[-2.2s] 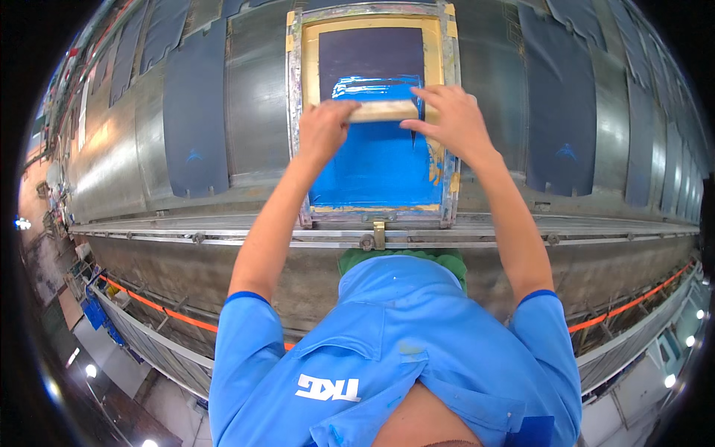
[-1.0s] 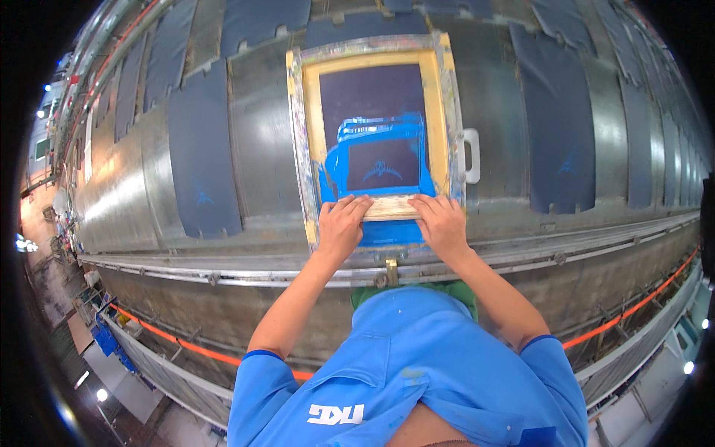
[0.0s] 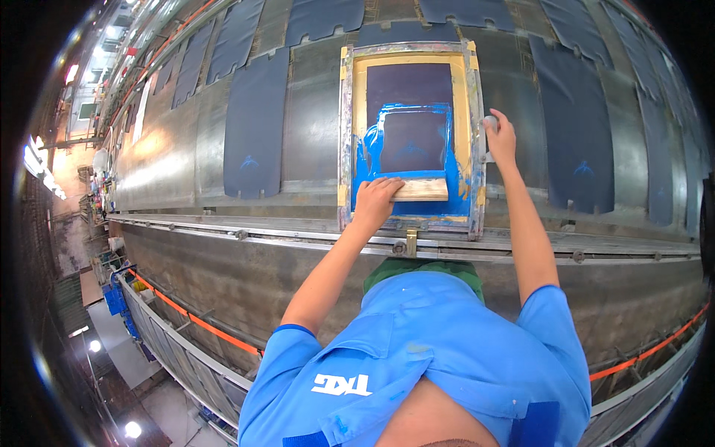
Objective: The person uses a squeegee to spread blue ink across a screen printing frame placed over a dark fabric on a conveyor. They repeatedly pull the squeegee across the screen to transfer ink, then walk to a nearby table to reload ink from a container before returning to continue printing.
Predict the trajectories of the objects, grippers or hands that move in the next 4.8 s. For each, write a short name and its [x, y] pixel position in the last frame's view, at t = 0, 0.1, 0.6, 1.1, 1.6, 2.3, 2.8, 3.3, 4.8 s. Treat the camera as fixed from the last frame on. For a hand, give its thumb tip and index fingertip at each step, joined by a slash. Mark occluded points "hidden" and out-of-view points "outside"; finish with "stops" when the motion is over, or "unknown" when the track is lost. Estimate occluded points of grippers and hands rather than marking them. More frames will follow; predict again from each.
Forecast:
wooden squeegee: [411, 190] [413, 192] [348, 207] [259, 207] [256, 192] [250, 190] [253, 187] [256, 144] [231, 204]
screen printing frame: [411, 136] [411, 138] [342, 143] [258, 150] [264, 155] [257, 151] stops
left hand: [389, 197]/[402, 182] [390, 202]/[403, 186] [330, 223]/[336, 202] [243, 221]/[246, 204] [243, 199]/[247, 188] [237, 194]/[242, 184] [239, 191]/[244, 182] [242, 147]/[247, 138] [222, 202]/[228, 192]
right hand: [487, 120]/[492, 113] [485, 117]/[485, 112] [418, 107]/[421, 104] [296, 126]/[298, 124] [301, 132]/[308, 125] [265, 198]/[259, 184] [266, 196]/[260, 182] [270, 146]/[266, 136] [355, 232]/[360, 235]

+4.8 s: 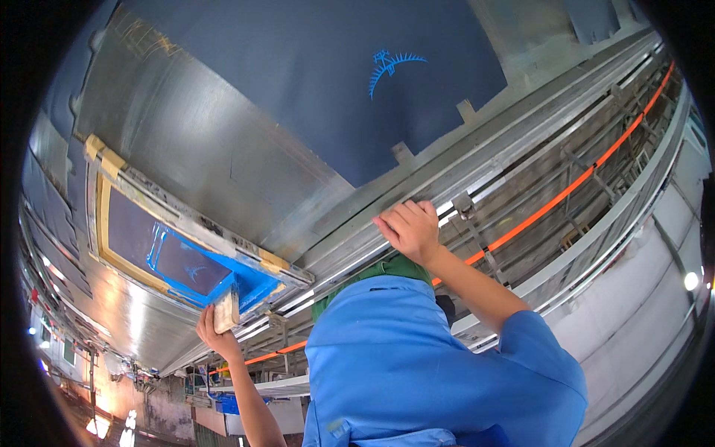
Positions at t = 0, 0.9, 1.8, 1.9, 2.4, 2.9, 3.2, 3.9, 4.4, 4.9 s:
wooden squeegee: [226, 311] [232, 309] [252, 291] [260, 296] [180, 275] [179, 311] [184, 381] [231, 403] [252, 371] [208, 377]
screen printing frame: [179, 248] [179, 248] [180, 249] [182, 253] [173, 266] [161, 322] [175, 403] [180, 384] [214, 366] [181, 367]
left hand: [219, 320]/[210, 307] [226, 320]/[216, 307] [252, 301]/[242, 296] [255, 303]/[247, 299] [191, 287]/[175, 286] [183, 324]/[184, 306] [196, 392]/[186, 369] [241, 410]/[237, 395] [256, 376]/[255, 366] [212, 384]/[215, 374]
right hand: [377, 221]/[386, 219] [382, 220]/[389, 219] [187, 169]/[183, 158] [188, 172]/[184, 161] [184, 198]/[181, 184] [115, 286]/[107, 268] [126, 411]/[100, 386] [129, 377]/[124, 372] [174, 378]/[172, 378] [150, 369]/[147, 368]

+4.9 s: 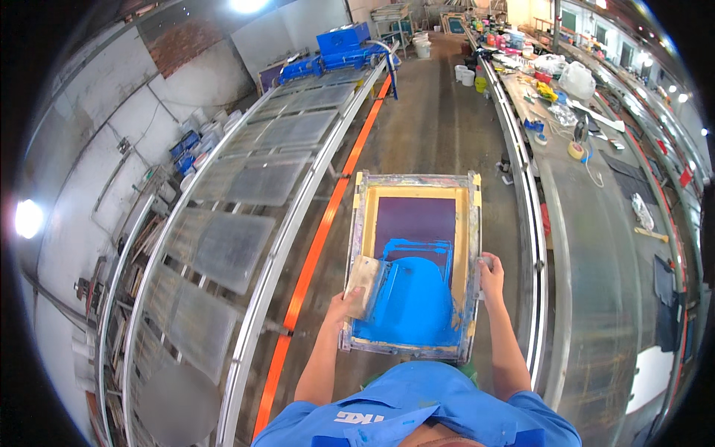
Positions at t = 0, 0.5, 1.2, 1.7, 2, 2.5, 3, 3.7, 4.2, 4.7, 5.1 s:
wooden squeegee: [365, 287] [391, 202] [410, 122] [412, 94] [410, 83] [418, 63] [418, 56] [416, 42] [419, 38] [419, 33] [423, 32]
screen printing frame: [413, 264] [424, 188] [438, 125] [432, 95] [425, 84] [435, 69] [430, 60] [428, 47] [429, 43] [429, 38] [433, 37]
left hand: [357, 289]/[356, 292] [388, 201]/[388, 211] [406, 120]/[406, 128] [410, 92]/[410, 99] [409, 80]/[408, 88] [417, 60]/[416, 65] [418, 53]/[417, 60] [415, 40]/[414, 44] [419, 35]/[418, 41] [418, 30]/[417, 35] [422, 30]/[421, 34]
right hand: [479, 261]/[482, 255] [476, 162]/[477, 155] [472, 105]/[470, 104] [460, 74]/[458, 74] [449, 64]/[447, 64] [456, 55]/[455, 54] [446, 44]/[445, 44] [444, 36]/[443, 36] [443, 31]/[442, 31] stops

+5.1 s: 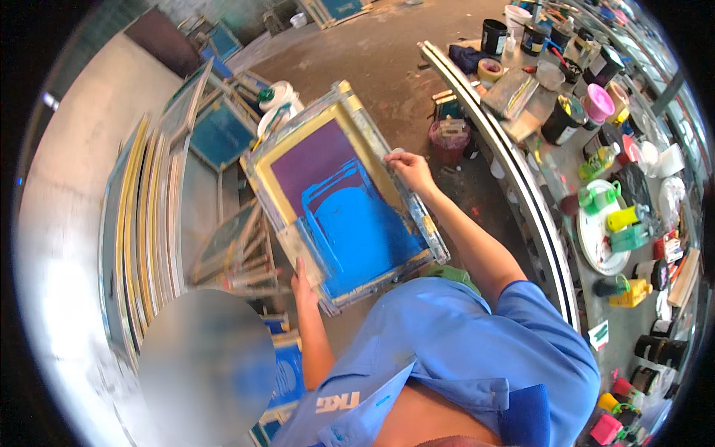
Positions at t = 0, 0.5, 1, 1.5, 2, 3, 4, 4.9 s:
wooden squeegee: [304, 253] [287, 164] [300, 79] [345, 27] [410, 2] [501, 16] [517, 31] [516, 19]
screen printing frame: [341, 199] [316, 107] [337, 42] [378, 2] outside [504, 11] [517, 24] [512, 6]
left hand: [297, 258]/[300, 260] [280, 160]/[284, 171] [293, 76]/[296, 85] [341, 29]/[342, 28] outside/[409, 5] [501, 10]/[499, 18] [517, 26]/[516, 34] [508, 14]/[511, 15]
right hand: [391, 163]/[385, 159] [340, 82]/[335, 81] [365, 37]/[363, 36] [403, 9]/[404, 9] [456, 11]/[458, 11] [515, 44]/[517, 45] [456, 52]/[455, 60] [497, 58]/[485, 69]

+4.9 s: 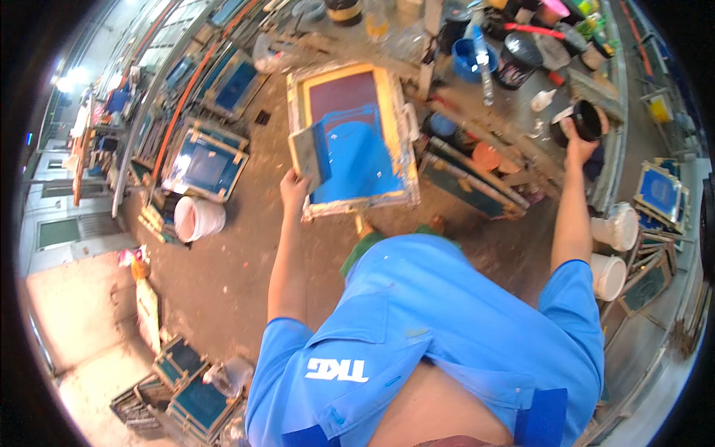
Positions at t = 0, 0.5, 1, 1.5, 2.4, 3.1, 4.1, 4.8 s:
wooden squeegee: [308, 158] [305, 119] [303, 149] [304, 156] [354, 121] [369, 179] [376, 161] [315, 179]
black ink container with white label: [577, 124] [561, 181] [527, 241] [511, 222] [501, 235] [490, 207] [444, 174] [404, 174]
left hand: [303, 178]/[299, 173] [301, 136]/[294, 135] [304, 158]/[296, 157] [310, 165]/[301, 163] [338, 125]/[351, 119] [350, 185]/[361, 176] [376, 174]/[374, 167] [324, 190]/[320, 185]
right hand: [563, 114]/[588, 123] [549, 188]/[574, 185] [512, 248]/[540, 246] [496, 234]/[528, 226] [483, 246]/[517, 239] [475, 223]/[506, 207] [439, 200]/[462, 155] [414, 192]/[410, 150]

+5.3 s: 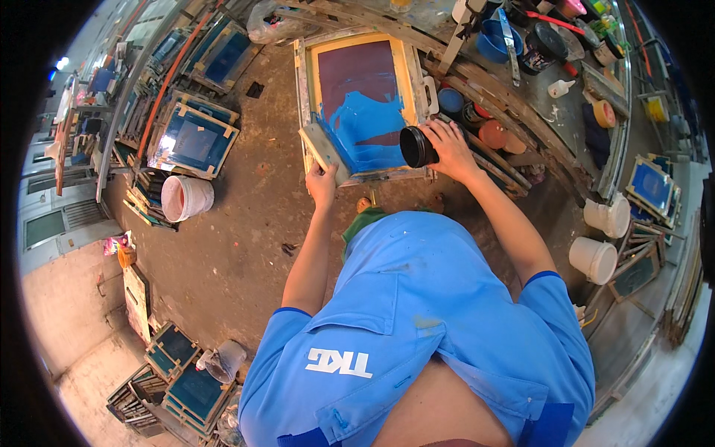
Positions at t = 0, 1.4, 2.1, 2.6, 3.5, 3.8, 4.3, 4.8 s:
wooden squeegee: [324, 152] [315, 134] [354, 134] [345, 134] [369, 131] [389, 129] [306, 136] [292, 160]
screen printing frame: [362, 106] [362, 106] [362, 106] [362, 106] [362, 106] [362, 106] [359, 109] [339, 122]
black ink container with white label: [421, 145] [596, 125] [590, 120] [586, 116] stops
left hand: [334, 163]/[330, 159] [324, 152]/[318, 148] [359, 147]/[354, 145] [357, 148]/[346, 140] [376, 145]/[369, 141] [397, 140]/[390, 139] [304, 142]/[306, 148] [278, 163]/[284, 169]
right hand: [429, 163]/[421, 125] [572, 119]/[596, 125] [573, 123]/[599, 131] [501, 187]/[512, 184] [450, 180]/[451, 173] [449, 142]/[449, 134] [421, 85]/[427, 79] [411, 111]/[410, 108]

